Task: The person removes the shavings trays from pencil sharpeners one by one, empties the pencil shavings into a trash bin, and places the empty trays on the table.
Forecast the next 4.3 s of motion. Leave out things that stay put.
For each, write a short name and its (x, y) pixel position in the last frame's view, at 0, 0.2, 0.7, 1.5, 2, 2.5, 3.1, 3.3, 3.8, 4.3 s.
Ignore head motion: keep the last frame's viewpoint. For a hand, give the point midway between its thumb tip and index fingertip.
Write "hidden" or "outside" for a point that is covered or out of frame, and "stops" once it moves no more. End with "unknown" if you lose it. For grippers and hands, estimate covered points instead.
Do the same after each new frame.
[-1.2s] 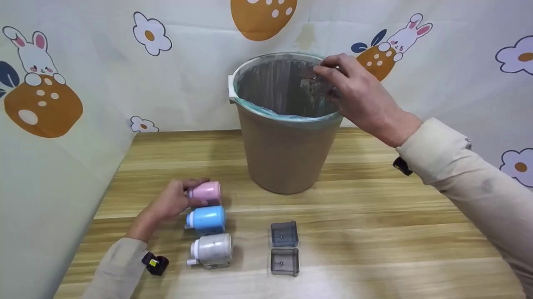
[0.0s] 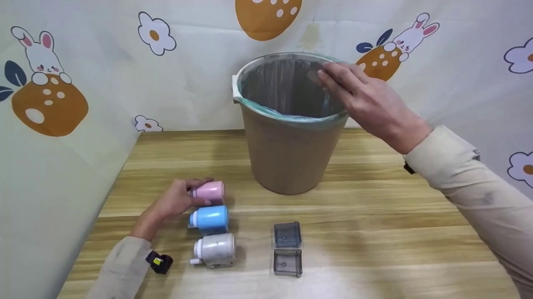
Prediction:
translucent pink shavings tray: (320, 76) (332, 75) (336, 84) (335, 95) (329, 105) (321, 129) (311, 150) (306, 156) (300, 170) (295, 180)
right hand: (327, 81) (335, 76) (344, 86) (341, 97) (336, 110) (328, 133) (318, 155) (314, 161) (306, 175) (300, 184)

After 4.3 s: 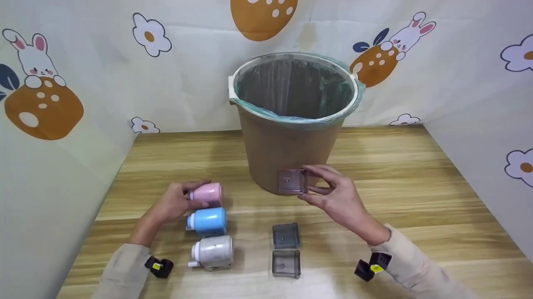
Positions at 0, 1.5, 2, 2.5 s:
translucent pink shavings tray: (292, 181) (286, 204) (285, 207) (284, 210)
right hand: (298, 185) (292, 209) (290, 211) (288, 213)

